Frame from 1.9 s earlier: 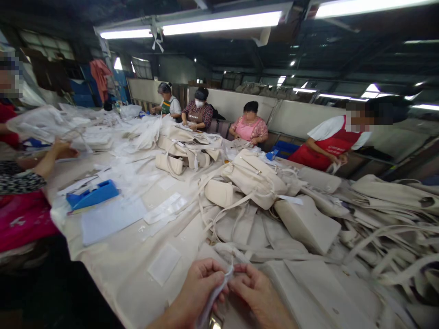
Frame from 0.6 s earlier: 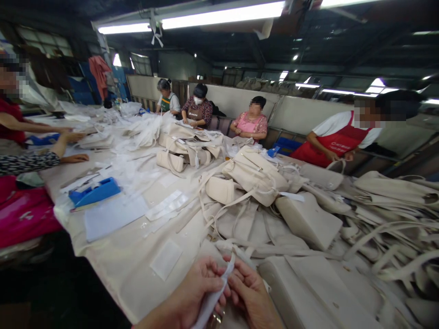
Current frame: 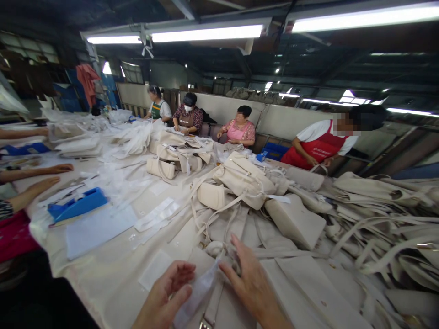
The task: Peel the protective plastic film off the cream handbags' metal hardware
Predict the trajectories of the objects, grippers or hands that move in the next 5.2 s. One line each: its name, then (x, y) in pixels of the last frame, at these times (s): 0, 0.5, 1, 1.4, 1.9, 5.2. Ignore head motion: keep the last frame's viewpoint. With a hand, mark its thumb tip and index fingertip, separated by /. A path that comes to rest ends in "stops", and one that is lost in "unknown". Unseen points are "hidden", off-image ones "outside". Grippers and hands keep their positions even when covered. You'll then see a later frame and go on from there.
cream handbag with straps: (202, 288) (191, 239) (206, 269) (210, 256) (219, 263) (211, 279)
left hand: (193, 286)/(193, 271) (124, 261)/(129, 257) (189, 278)/(191, 276) (198, 272)/(196, 265) (202, 272)/(197, 276) (204, 270)/(199, 275)
right hand: (225, 262)/(232, 239) (264, 193)/(236, 190) (250, 232)/(232, 226) (227, 250)/(216, 240) (243, 239)/(229, 230) (209, 268)/(212, 274)

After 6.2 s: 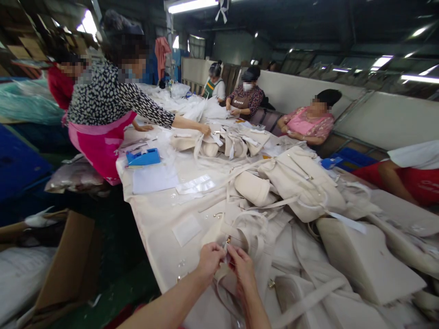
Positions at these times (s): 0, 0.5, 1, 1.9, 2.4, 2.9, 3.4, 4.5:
cream handbag with straps: (235, 254) (235, 252) (233, 249) (233, 245) (233, 243) (233, 243) (237, 240) (234, 238)
left hand: (226, 254)/(223, 256) (228, 252)/(223, 251) (230, 248)/(225, 255) (228, 244)/(223, 251) (227, 244)/(228, 251) (230, 250)/(228, 254) (232, 241)/(228, 251) (231, 239)/(226, 246)
right hand: (227, 245)/(227, 248) (234, 247)/(229, 246) (228, 243)/(224, 250) (229, 241)/(229, 242) (228, 239)/(231, 246) (229, 236)/(232, 242) (233, 238)/(231, 241) (230, 239)/(227, 239)

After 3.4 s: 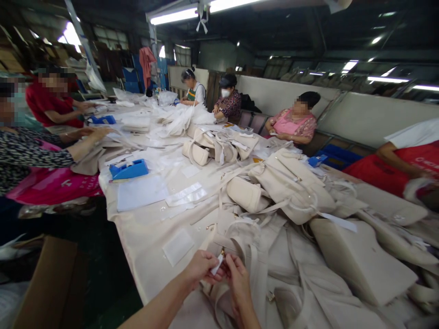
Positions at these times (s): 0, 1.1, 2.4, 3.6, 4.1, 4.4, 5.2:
cream handbag with straps: (230, 256) (227, 253) (231, 253) (240, 257) (243, 259) (248, 272) (225, 265)
small protective plastic film piece: (217, 264) (217, 263) (219, 266) (223, 255) (225, 257) (223, 261) (218, 270)
left hand: (225, 259)/(221, 269) (223, 256)/(219, 264) (225, 262)/(219, 265) (222, 260)/(226, 260) (224, 258)/(226, 258) (224, 265)/(221, 267) (217, 275)/(218, 283)

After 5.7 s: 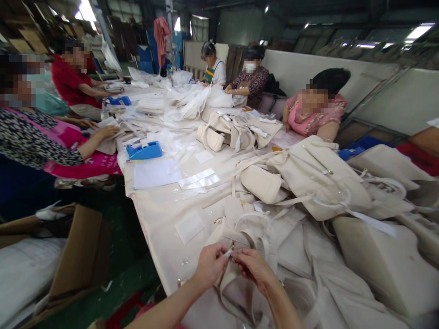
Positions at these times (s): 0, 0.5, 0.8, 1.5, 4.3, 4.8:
cream handbag with straps: (237, 251) (235, 255) (234, 252) (234, 249) (299, 188) (299, 188)
cream handbag with snap flap: (331, 297) (331, 297) (331, 297) (331, 297) (331, 297) (340, 316)
left hand: (228, 259)/(231, 259) (228, 260)/(228, 255) stops
right hand: (233, 255)/(233, 259) (228, 254)/(235, 257) (227, 252)/(234, 255) (231, 241)/(227, 253) outside unknown

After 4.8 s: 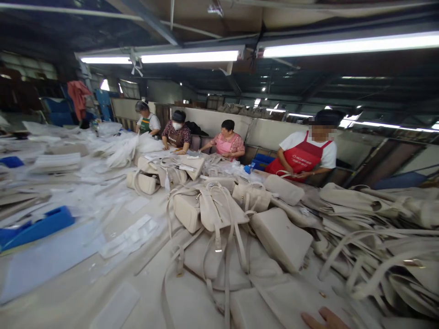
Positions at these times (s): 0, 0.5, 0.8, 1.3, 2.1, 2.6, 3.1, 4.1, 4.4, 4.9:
cream handbag with snap flap: (267, 324) outside (206, 327) outside outside outside outside outside (167, 328) (179, 288)

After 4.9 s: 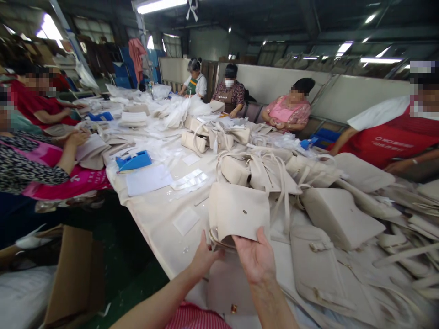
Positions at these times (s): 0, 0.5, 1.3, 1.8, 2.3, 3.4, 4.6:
cream handbag with snap flap: (238, 216) (238, 228) (239, 229) (233, 230) stops
left hand: (222, 251)/(207, 224) (212, 247)/(215, 223) (206, 253)/(213, 252) (208, 247)/(214, 247) (208, 245)/(210, 254) (204, 245)/(203, 252) (210, 292)/(206, 273)
right hand: (258, 220)/(251, 208) (235, 264)/(231, 278) (213, 245)/(208, 250) (210, 251)/(205, 251) (211, 251)/(205, 254) (209, 248)/(205, 252) (214, 238)/(210, 245)

